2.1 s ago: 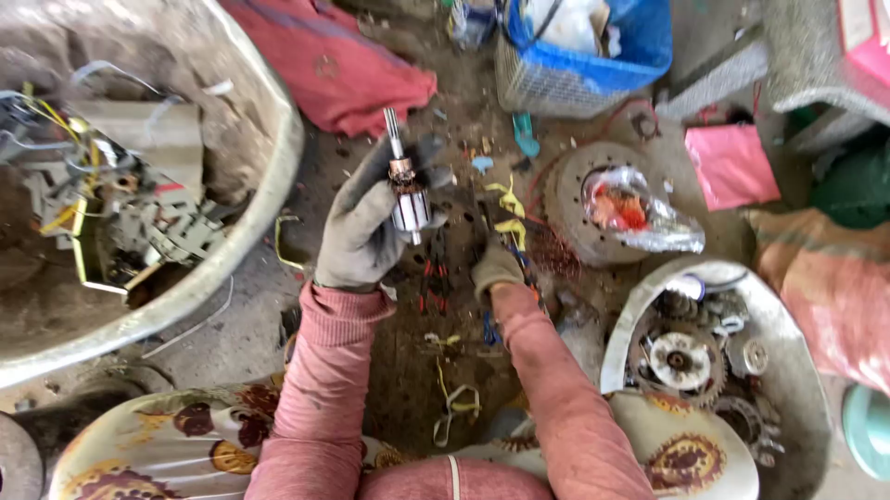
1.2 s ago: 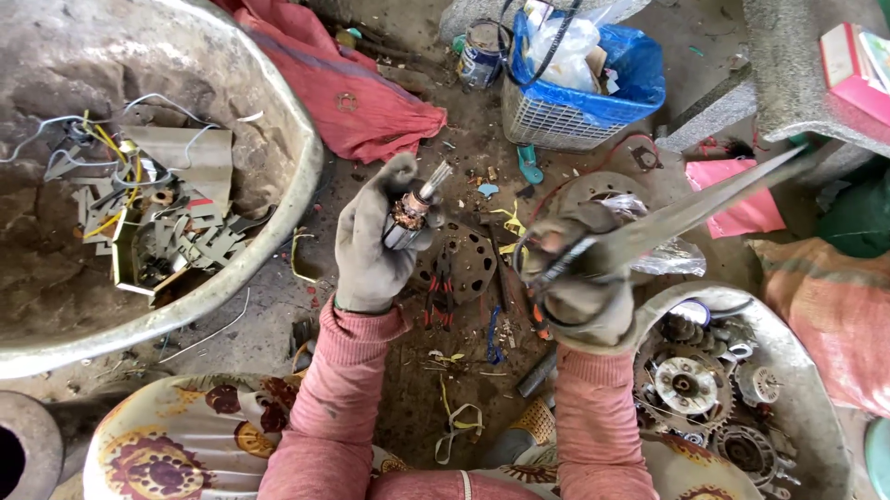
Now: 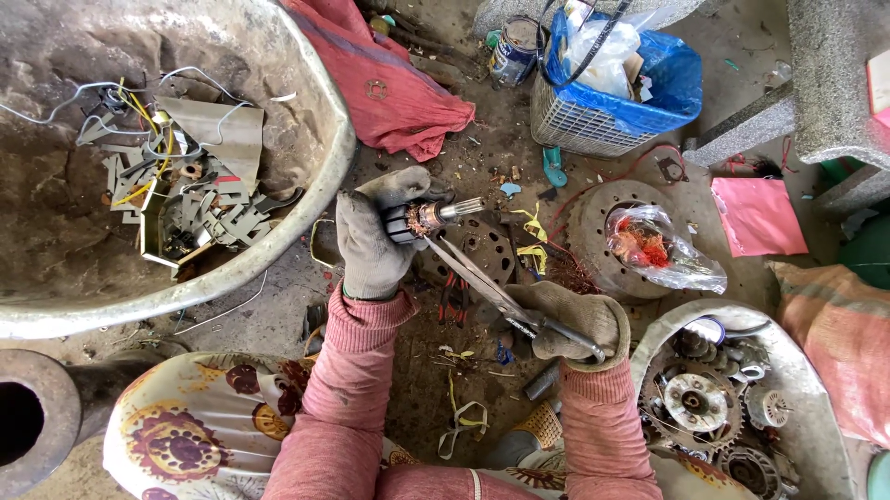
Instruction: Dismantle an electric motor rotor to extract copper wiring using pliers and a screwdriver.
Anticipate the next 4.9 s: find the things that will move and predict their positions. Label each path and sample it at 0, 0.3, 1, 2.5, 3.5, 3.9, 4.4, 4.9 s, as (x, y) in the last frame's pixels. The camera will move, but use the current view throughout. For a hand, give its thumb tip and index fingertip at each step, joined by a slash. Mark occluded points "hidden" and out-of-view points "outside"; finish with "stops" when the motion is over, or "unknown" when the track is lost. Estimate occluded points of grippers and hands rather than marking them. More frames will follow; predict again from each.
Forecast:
motor rotor with copper windings: (424, 219) (431, 220) (453, 216) (512, 244) (498, 244) (518, 248) (441, 211) (425, 196)
large black-handled scissors: (508, 303) (512, 306) (564, 282) (533, 264) (557, 263) (550, 254) (524, 241) (487, 247)
left hand: (345, 198)/(413, 178) (364, 225)/(414, 195) (375, 203)/(431, 184) (508, 247)/(516, 215) (481, 226)/(469, 172) (515, 254)/(505, 213) (416, 188)/(426, 161) (393, 175)/(428, 164)
right hand: (524, 328)/(509, 289) (523, 335)/(501, 293) (507, 343)/(500, 308) (524, 269)/(555, 245) (508, 270)/(545, 245) (517, 261)/(537, 249) (485, 282)/(505, 270) (490, 287)/(498, 274)

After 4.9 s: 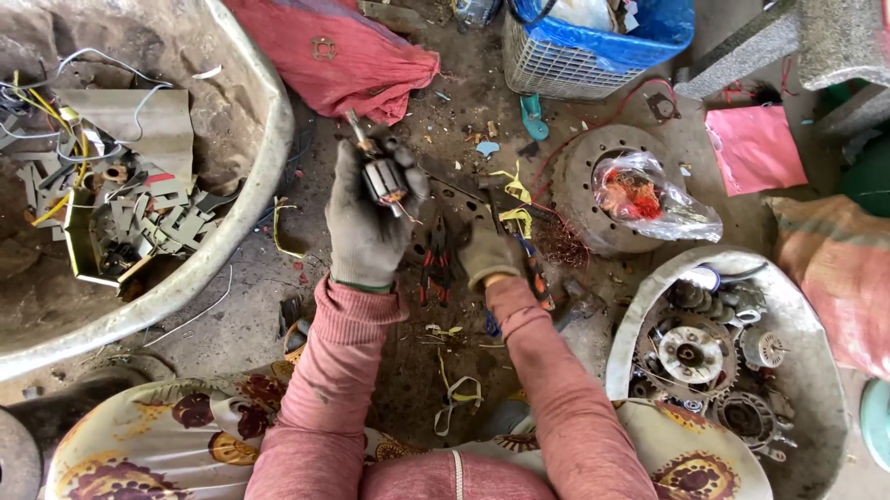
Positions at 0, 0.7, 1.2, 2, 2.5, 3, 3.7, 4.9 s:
motor rotor with copper windings: (378, 167) (427, 189) (429, 189) (465, 187) (465, 189) (443, 208) (441, 226) (486, 204)
left hand: (337, 147)/(377, 130) (398, 167)/(433, 158) (409, 162)/(428, 154) (441, 190)/(485, 185) (432, 197)/(477, 156) (408, 214)/(464, 162) (470, 285)/(445, 160) (490, 246)/(475, 164)
right hand: (472, 250)/(480, 235) (442, 250)/(442, 243) (460, 220)/(450, 213) (534, 233)/(522, 210) (528, 263)/(529, 238) (499, 289)/(516, 277) (521, 272)/(522, 252) (494, 232)/(524, 183)

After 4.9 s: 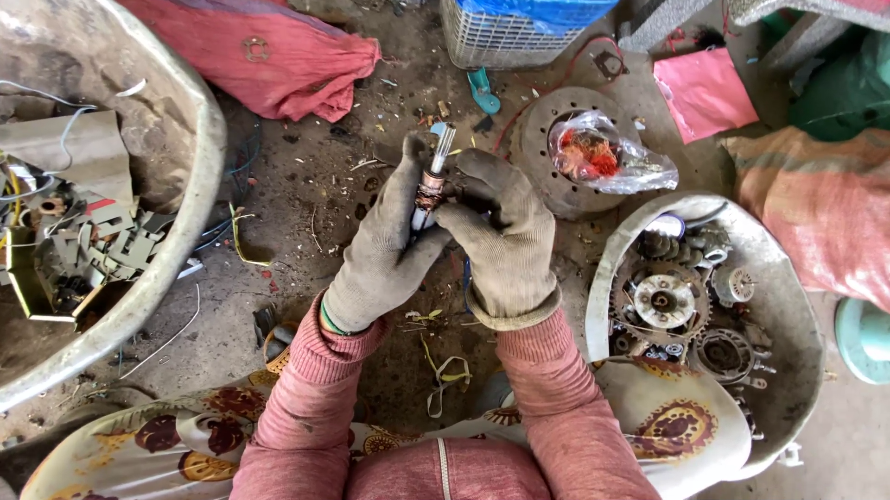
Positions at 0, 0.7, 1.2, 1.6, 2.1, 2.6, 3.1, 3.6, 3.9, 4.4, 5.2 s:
motor rotor with copper windings: (430, 187) (450, 204) (449, 206) (341, 145) (394, 165) (364, 169) (373, 166) (393, 185) (404, 200) (396, 200) (393, 185)
large black-handled scissors: hidden hidden hidden (438, 211) (446, 212) (519, 135) (503, 228) (509, 235) (511, 245) (510, 245) (504, 234)
left hand: (443, 230)/(408, 147) (437, 227)/(444, 158) (433, 215)/(437, 156) (362, 164)/(326, 106) (407, 218)/(386, 134) (407, 223)/(372, 126) (395, 187)/(337, 117) (419, 216)/(386, 139) (431, 251)/(424, 173) (430, 237)/(406, 169) (432, 204)/(378, 144)
right hand: (443, 215)/(465, 162) (446, 216)/(466, 163) (444, 209)/(462, 173) (487, 187)/(494, 162) (431, 244)/(435, 221) (536, 180)/(490, 144) (504, 275)/(517, 206) (523, 269)/(529, 210) (517, 295)/(515, 222) (520, 283)/(516, 210) (500, 270)/(523, 211)

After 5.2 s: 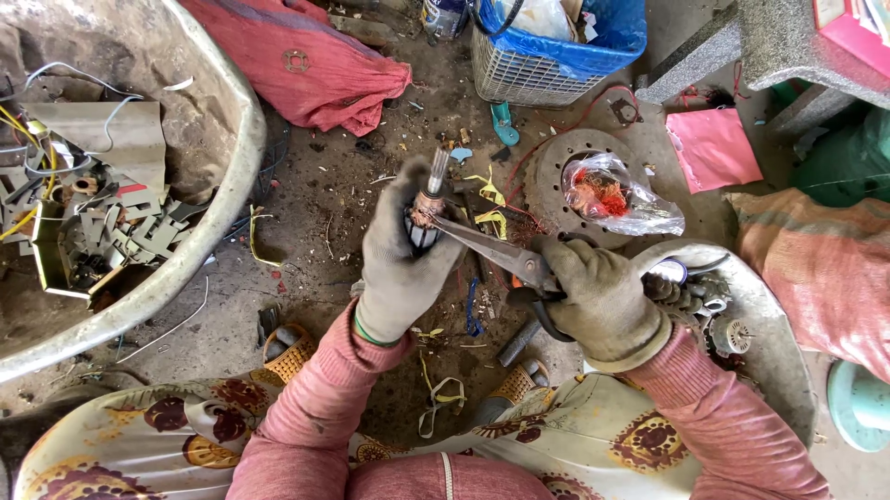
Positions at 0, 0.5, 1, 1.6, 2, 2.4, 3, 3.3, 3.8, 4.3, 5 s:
motor rotor with copper windings: (428, 208) (439, 221) (406, 177) (433, 207) (443, 212) (446, 207) (450, 214) (482, 263) (449, 213) (453, 223) (476, 259)
large black-handled scissors: (526, 264) (532, 286) (563, 290) (554, 304) (557, 300) (554, 298) (544, 293) (537, 308) (556, 302) (540, 295) (530, 299)
left hand: (462, 229)/(420, 170) (451, 280)/(471, 198) (393, 208)/(420, 171) (449, 256)/(448, 179) (464, 256)/(436, 166) (465, 240)/(440, 169) (467, 249)/(448, 187) (482, 308)/(496, 251) (466, 237)/(443, 177) (459, 256)/(453, 202) (470, 311)/(489, 262)
right hand: (516, 298)/(544, 244) (527, 305)/(546, 246) (559, 345)/(534, 297) (557, 349)/(532, 309) (555, 336)/(534, 305) (560, 337)/(537, 304) (541, 333)/(532, 278) (536, 339)/(529, 301) (543, 309)/(536, 307) (538, 322)/(536, 295) (526, 301)/(528, 284)

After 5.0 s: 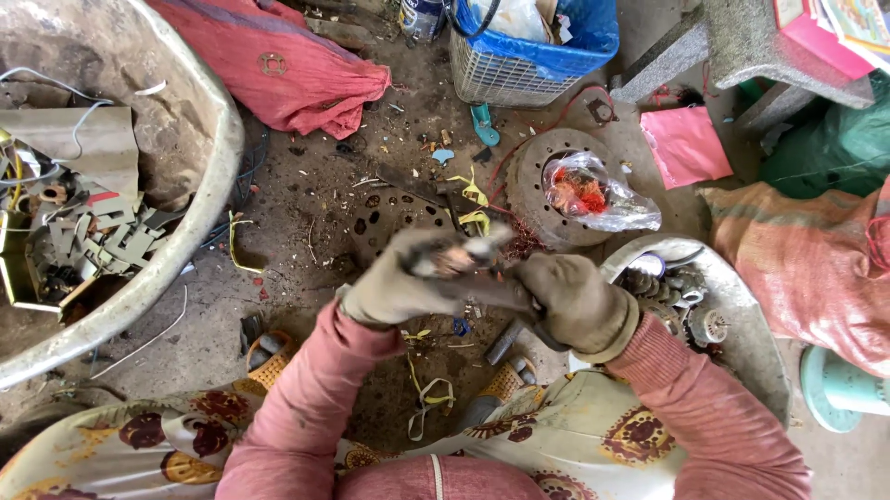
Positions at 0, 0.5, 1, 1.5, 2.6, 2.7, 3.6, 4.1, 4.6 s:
motor rotor with copper windings: (456, 258) (406, 216) (427, 226) (418, 227) (427, 220) (430, 223) (435, 216) (433, 216) (437, 232)
large black-handled scissors: (512, 296) (538, 299) (534, 306) (535, 305) (528, 303) (529, 309) (512, 281) (523, 294) (517, 309)
left hand: (453, 310)/(469, 262) (433, 263)/(434, 198) (445, 271)/(455, 217) (440, 269)/(446, 209) (443, 269)/(448, 224) (444, 279)/(456, 228) (451, 249)/(440, 197) (447, 237)/(434, 196) (450, 244)/(441, 194)
right hand: (508, 299)/(509, 282) (539, 340)/(523, 308) (539, 348)/(516, 300) (535, 351)/(530, 319) (525, 338)/(513, 293) (520, 341)/(523, 319) (497, 308)/(519, 273) (515, 320)/(519, 300) (517, 351)/(501, 326)

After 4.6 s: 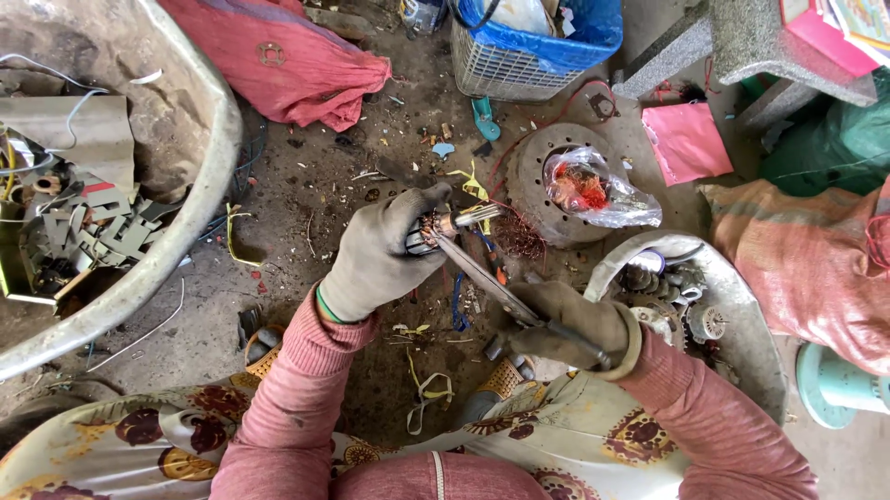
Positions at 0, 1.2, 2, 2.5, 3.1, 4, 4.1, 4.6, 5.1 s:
motor rotor with copper windings: (439, 228) (457, 201) (428, 176) (392, 164) (363, 176) (418, 214) (419, 215) (410, 213) (438, 224)
large black-handled scissors: (517, 307) (520, 289) (531, 270) (526, 267) hidden hidden hidden hidden hidden
left hand: (452, 240)/(445, 188) (442, 213)/(436, 160) (387, 169)/(431, 143) (367, 159)/(391, 160) (318, 157)/(374, 134) (427, 197)/(437, 172) (429, 202)/(437, 176) (418, 193)/(418, 167) (424, 186)/(462, 189)
right hand: (517, 349)/(501, 324) (510, 326)/(510, 319) (517, 298)/(510, 281) (531, 306)/(502, 295) (439, 258)/(447, 258) (480, 254)/(473, 264) (498, 248)/(479, 253) (470, 257)/(465, 247) (494, 219)/(489, 237)

